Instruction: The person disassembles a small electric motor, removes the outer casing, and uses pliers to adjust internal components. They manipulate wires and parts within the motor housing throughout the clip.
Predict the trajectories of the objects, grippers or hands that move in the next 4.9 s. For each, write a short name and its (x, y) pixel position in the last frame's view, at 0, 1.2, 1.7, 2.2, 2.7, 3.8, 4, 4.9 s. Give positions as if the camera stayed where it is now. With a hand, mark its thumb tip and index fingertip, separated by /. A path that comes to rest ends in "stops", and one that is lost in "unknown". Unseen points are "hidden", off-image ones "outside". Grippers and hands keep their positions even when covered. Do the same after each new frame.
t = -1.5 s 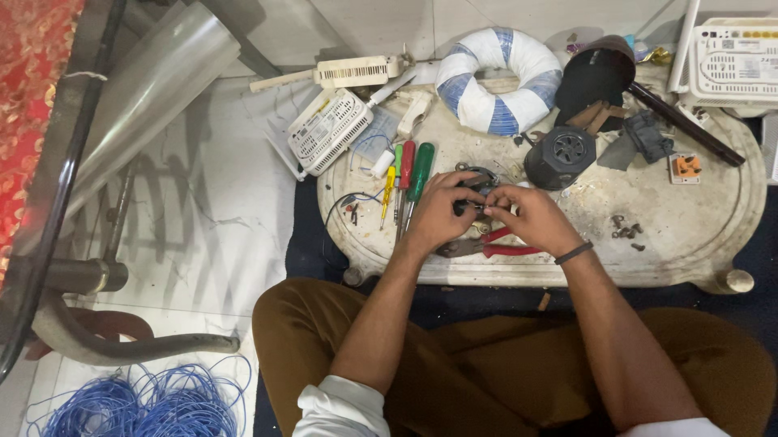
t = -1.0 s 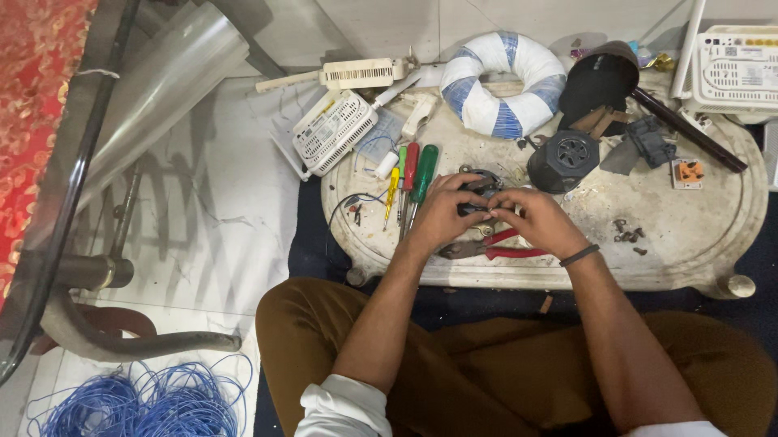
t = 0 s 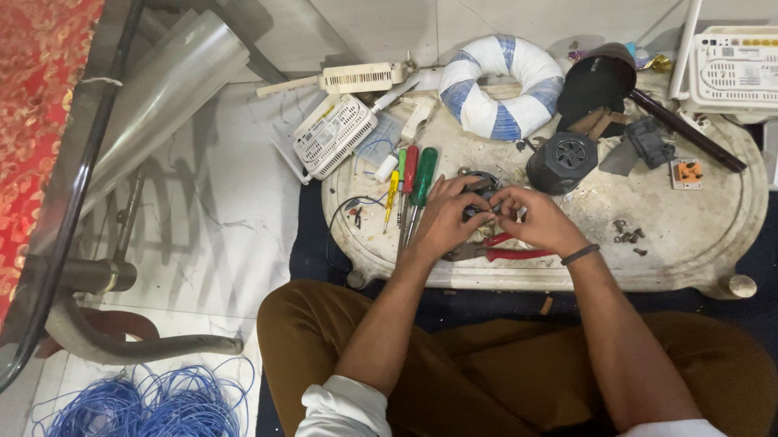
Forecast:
left hand: (489, 220)/(484, 208) (475, 206)/(478, 204) (490, 228)/(495, 199) (487, 222)/(491, 205) (490, 218)/(487, 202) (493, 213)/(492, 193) stops
right hand: (500, 223)/(494, 207) (490, 220)/(487, 210) (502, 206)/(502, 199) (501, 211)/(498, 206) stops

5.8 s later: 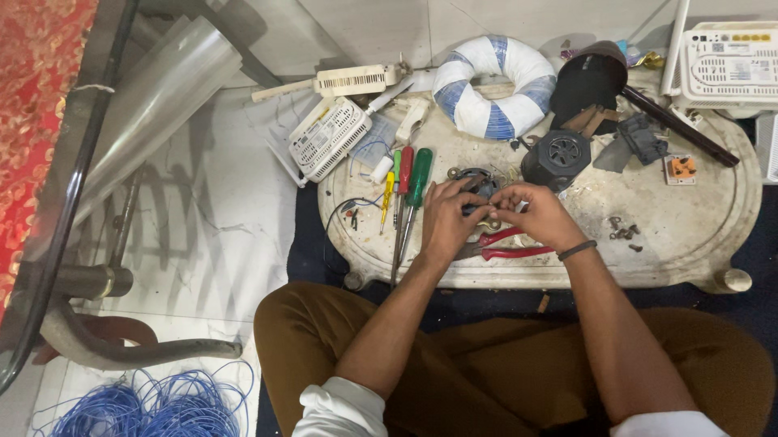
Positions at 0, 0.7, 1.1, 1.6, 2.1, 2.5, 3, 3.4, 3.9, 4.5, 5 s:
left hand: (490, 211)/(484, 202) (489, 209)/(478, 195) (493, 210)/(488, 197) (476, 189)/(482, 203) (474, 187)/(478, 202) (475, 188)/(477, 202) (478, 191)/(479, 190) (480, 204)/(484, 195) (490, 215)/(486, 204) (490, 209)/(479, 203) (476, 191)/(478, 195)

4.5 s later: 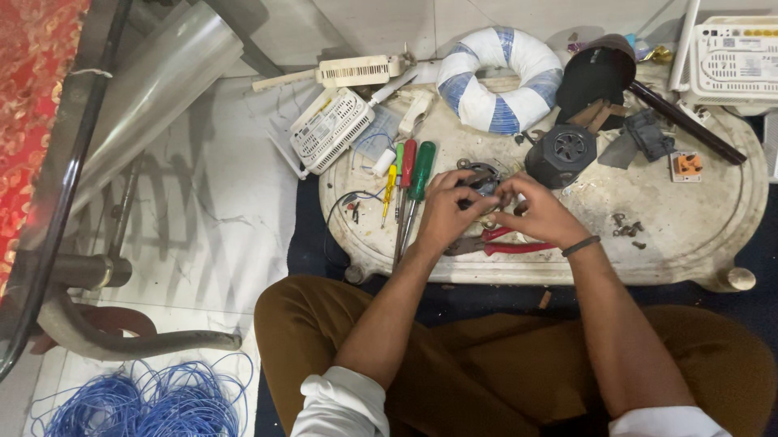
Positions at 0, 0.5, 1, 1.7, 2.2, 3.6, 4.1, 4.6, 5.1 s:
left hand: (491, 205)/(481, 199) (478, 186)/(479, 191) (481, 200)/(484, 195) (491, 209)/(486, 195) (482, 193)/(482, 193) (490, 208)/(483, 185) (494, 211)/(482, 181) (489, 208)/(484, 180) (492, 217)/(485, 180)
right hand: (491, 220)/(497, 200) (493, 210)/(489, 203) (493, 205)/(502, 195) (490, 213)/(498, 201) (489, 209)/(499, 198) (497, 209)/(484, 189) (508, 209)/(491, 199) (508, 211)/(480, 196) (505, 213)/(482, 199)

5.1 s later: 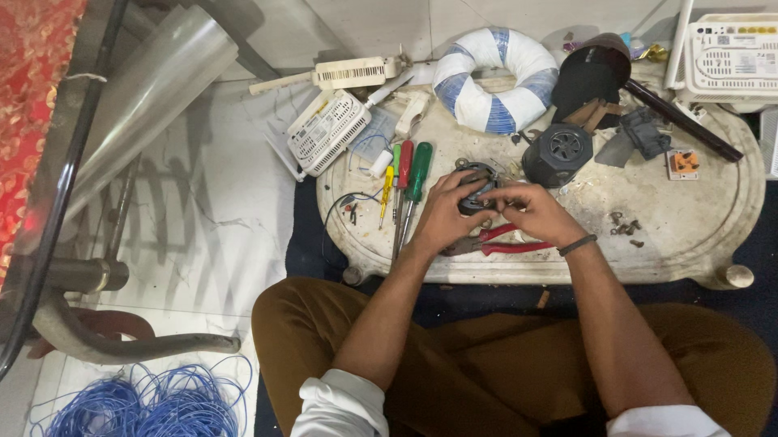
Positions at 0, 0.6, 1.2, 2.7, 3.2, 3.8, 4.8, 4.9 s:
left hand: (491, 218)/(484, 182) (489, 211)/(486, 181) (490, 211)/(483, 183) (479, 211)/(477, 201) (478, 211)/(477, 203) (463, 214)/(476, 203) (466, 210)/(465, 202) (467, 210)/(466, 201)
right hand: (505, 215)/(482, 200) (503, 215)/(484, 199) (499, 214)/(483, 198) (502, 221)/(501, 219) (492, 224)/(490, 216) (501, 216)/(499, 212) (493, 198)/(496, 191) (494, 197)/(495, 190)

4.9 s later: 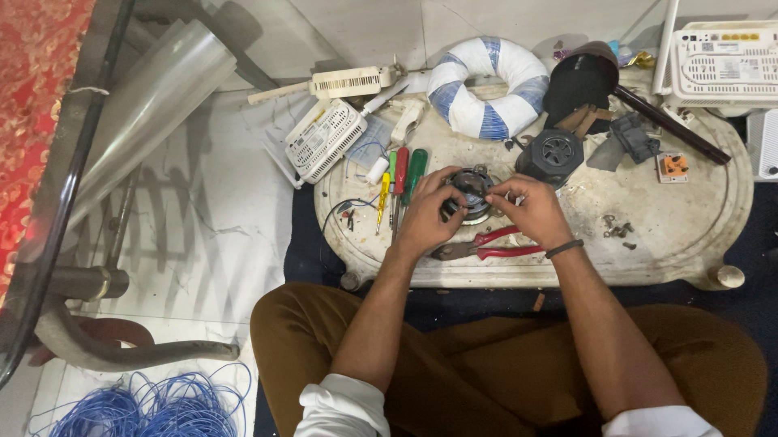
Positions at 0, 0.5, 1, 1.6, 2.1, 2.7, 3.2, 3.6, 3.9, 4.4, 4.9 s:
small dark round electric motor: (469, 195) (471, 194) (470, 196) (471, 195) (472, 194) (474, 195) (477, 188) (483, 182) (479, 183) stops
left hand: (463, 213)/(461, 204) (460, 210)/(457, 200) (462, 212)/(461, 206) (464, 213)/(463, 206) (467, 213)/(462, 202) (453, 186)/(447, 216) (461, 190)/(467, 212) (473, 223)/(473, 211) (473, 221)/(469, 211) (462, 220)/(468, 211) (451, 209)/(462, 210)
right hand: (489, 200)/(491, 193) (495, 190)/(497, 183) (494, 192)/(495, 187) (469, 218)/(469, 199) (468, 218)/(469, 202) (472, 215)/(470, 206) (483, 196)/(481, 189) (501, 181)/(497, 177) (490, 185)/(486, 181) (485, 190)/(484, 185) (481, 194)/(480, 187)

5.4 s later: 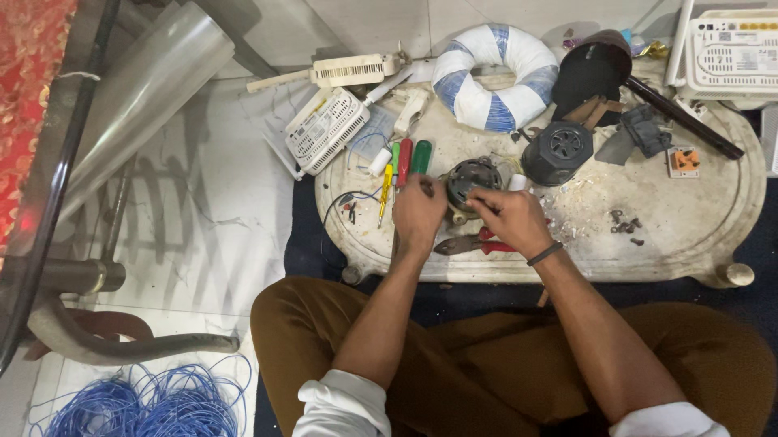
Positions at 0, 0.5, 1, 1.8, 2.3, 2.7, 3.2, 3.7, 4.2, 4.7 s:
left hand: (434, 179)/(429, 181) (461, 210)/(464, 192) (463, 213)/(464, 195) (461, 210)/(460, 197) (469, 212)/(463, 198) (469, 205)/(460, 196) (453, 197)/(445, 189) (452, 196)/(447, 188) (459, 198)/(454, 184) (457, 194)/(456, 178)
right hand: (470, 204)/(471, 191) (470, 209)/(470, 198) (471, 209)/(473, 199) (471, 207)/(473, 197) (484, 190)/(485, 182) (488, 184)/(493, 185) (520, 174)/(514, 196) (504, 173)/(505, 196) (494, 196)/(497, 197) (481, 234)/(495, 228)

